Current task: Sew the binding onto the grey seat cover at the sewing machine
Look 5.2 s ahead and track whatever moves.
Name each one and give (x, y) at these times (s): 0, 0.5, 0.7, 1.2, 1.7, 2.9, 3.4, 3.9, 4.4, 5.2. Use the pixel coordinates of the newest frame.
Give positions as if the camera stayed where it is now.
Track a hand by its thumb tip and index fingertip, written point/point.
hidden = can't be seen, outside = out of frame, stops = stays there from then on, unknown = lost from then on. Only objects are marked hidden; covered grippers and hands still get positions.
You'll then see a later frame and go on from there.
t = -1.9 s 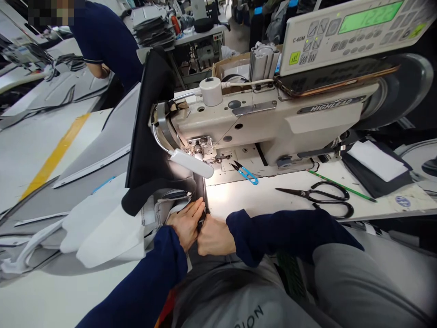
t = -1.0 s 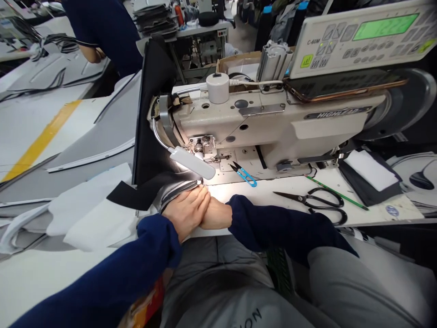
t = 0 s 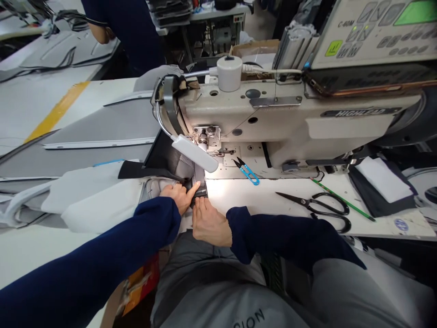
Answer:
grey and black seat cover: (113, 159) (98, 150) (96, 142) (99, 128) (92, 125) (98, 128) (100, 128) (101, 128) (101, 128) (99, 124)
left hand: (188, 193)/(196, 182) (191, 187)/(196, 177) (190, 178)/(196, 169) (193, 164)/(195, 161) (154, 168)/(170, 160) (187, 174)/(187, 172) (190, 172)/(194, 168) (193, 169)/(197, 164) stops
right hand: (196, 215)/(193, 203) (186, 214)/(194, 198) (185, 204)/(192, 189) (190, 190)/(193, 175) (188, 188)/(188, 174) (180, 201)/(189, 180) (179, 202)/(189, 182) (182, 200)/(188, 181) (180, 201)/(189, 182) (180, 193)/(186, 173)

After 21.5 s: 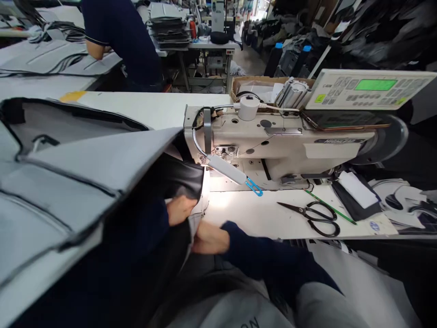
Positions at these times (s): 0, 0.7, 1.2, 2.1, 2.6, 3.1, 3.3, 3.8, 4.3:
grey and black seat cover: (89, 187) (94, 191) (95, 187) (99, 184) (106, 179) (104, 173) (104, 173) (101, 176) (108, 175)
left hand: (196, 201)/(193, 208) (201, 186)/(194, 189) (200, 187)/(204, 185) (203, 183)/(206, 182) (201, 188)/(207, 185) (199, 183)/(205, 180) (200, 182)/(207, 180) (199, 177)/(204, 177) (198, 177)/(203, 179)
right hand: (182, 232)/(181, 240) (214, 196)/(208, 200) (210, 196)/(209, 202) (217, 190)/(208, 191) (212, 195)/(209, 198) (211, 194)/(204, 192) (212, 195)/(205, 196) (211, 192)/(205, 193) (207, 198)/(205, 197)

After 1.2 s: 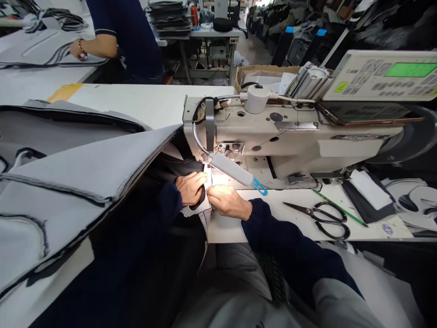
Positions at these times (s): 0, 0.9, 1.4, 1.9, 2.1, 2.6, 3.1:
grey and black seat cover: (89, 187) (94, 182) (102, 178) (99, 171) (99, 171) (96, 174) (104, 173)
left hand: (201, 186)/(206, 183) (205, 182)/(208, 181) (202, 187)/(208, 184) (201, 181)/(207, 179) (201, 180)/(209, 178) (200, 175)/(205, 175) (199, 175)/(205, 177)
right hand: (212, 196)/(210, 202) (219, 190)/(209, 190) (214, 194)/(211, 198) (213, 193)/(205, 191) (214, 195)/(207, 195) (213, 191)/(206, 192) (209, 197)/(206, 196)

